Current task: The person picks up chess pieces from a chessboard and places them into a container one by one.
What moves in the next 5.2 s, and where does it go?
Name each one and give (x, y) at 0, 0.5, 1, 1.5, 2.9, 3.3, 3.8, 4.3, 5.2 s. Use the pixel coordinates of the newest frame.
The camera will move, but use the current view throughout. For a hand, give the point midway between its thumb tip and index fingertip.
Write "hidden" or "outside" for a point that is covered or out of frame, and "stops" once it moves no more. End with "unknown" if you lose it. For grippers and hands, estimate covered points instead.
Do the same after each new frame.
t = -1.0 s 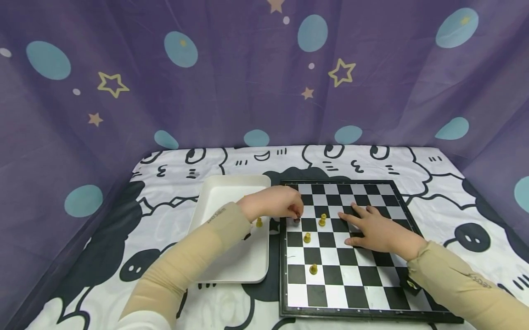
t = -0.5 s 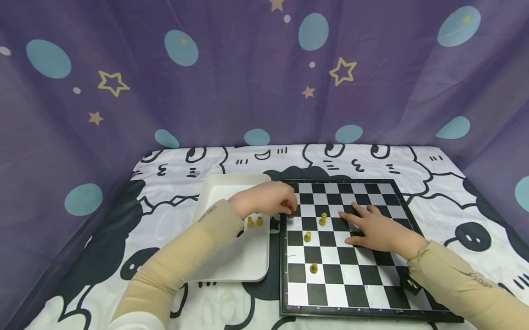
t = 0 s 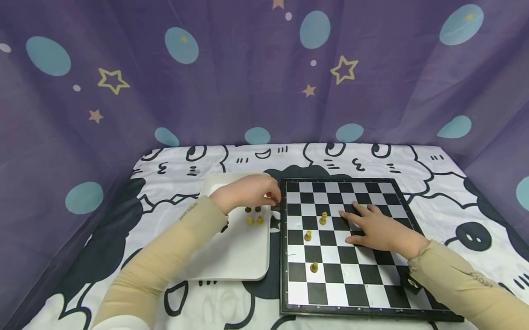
dark brown chess pawn: (274, 204) (258, 201) (243, 197) stops
left hand: (270, 205) (252, 201) (238, 197) (234, 197) (234, 199) (234, 199) (236, 196) (240, 194) (263, 202)

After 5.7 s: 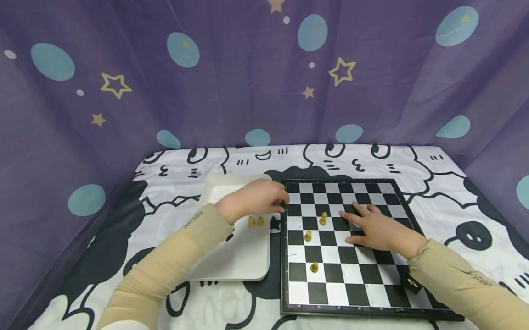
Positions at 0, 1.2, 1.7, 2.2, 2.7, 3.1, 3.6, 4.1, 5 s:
yellow chess pawn: (308, 236) (308, 236) (308, 236) (309, 237) (309, 237) (309, 237) (309, 236) (302, 234) (278, 217)
left hand: (279, 209) (305, 231) (303, 235) (302, 237) (303, 238) (303, 237) (303, 236) (296, 235) (271, 219)

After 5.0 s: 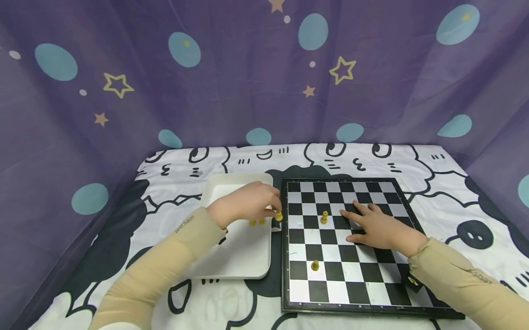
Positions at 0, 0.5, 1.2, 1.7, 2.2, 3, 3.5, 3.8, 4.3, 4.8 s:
yellow chess pawn: (279, 215) (258, 208) (243, 207) stops
left hand: (272, 217) (252, 210) (236, 208) (234, 210) (234, 211) (233, 212) (233, 208) (233, 207) (237, 205) (248, 208)

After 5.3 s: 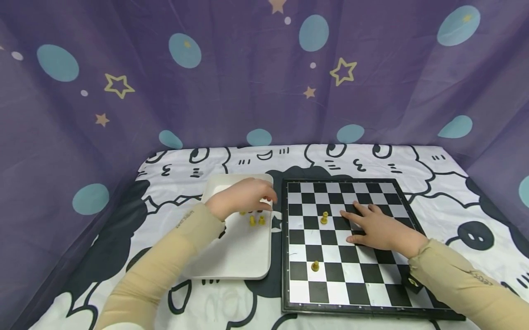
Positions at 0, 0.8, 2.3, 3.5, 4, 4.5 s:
tall yellow chess piece: (324, 217) (324, 217) (325, 218) (325, 216) (320, 214) (305, 208)
left hand: (267, 209) (300, 209) (319, 218) (320, 215) (314, 215) (299, 208)

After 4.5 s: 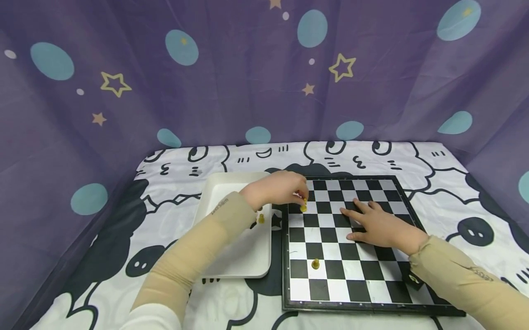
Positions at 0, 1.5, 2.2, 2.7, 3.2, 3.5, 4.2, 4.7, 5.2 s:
tall yellow chess piece: (304, 206) (247, 208) (238, 219) (237, 221) stops
left hand: (299, 206) (240, 209) (231, 221) (230, 223) (232, 220) (234, 217) (263, 216) (294, 230) (309, 246)

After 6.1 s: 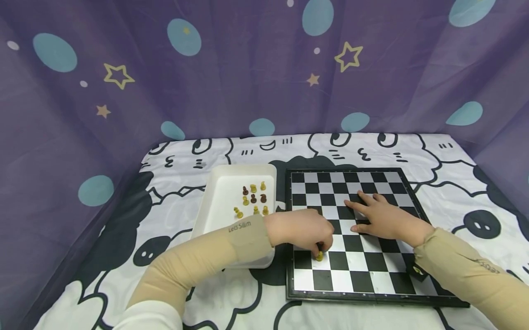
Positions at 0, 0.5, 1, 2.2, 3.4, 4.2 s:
yellow chess piece: (319, 256) (320, 256) (320, 256) (281, 204) (240, 191) (232, 192)
left hand: (313, 256) (313, 257) (314, 257) (274, 205) (233, 191) (225, 190)

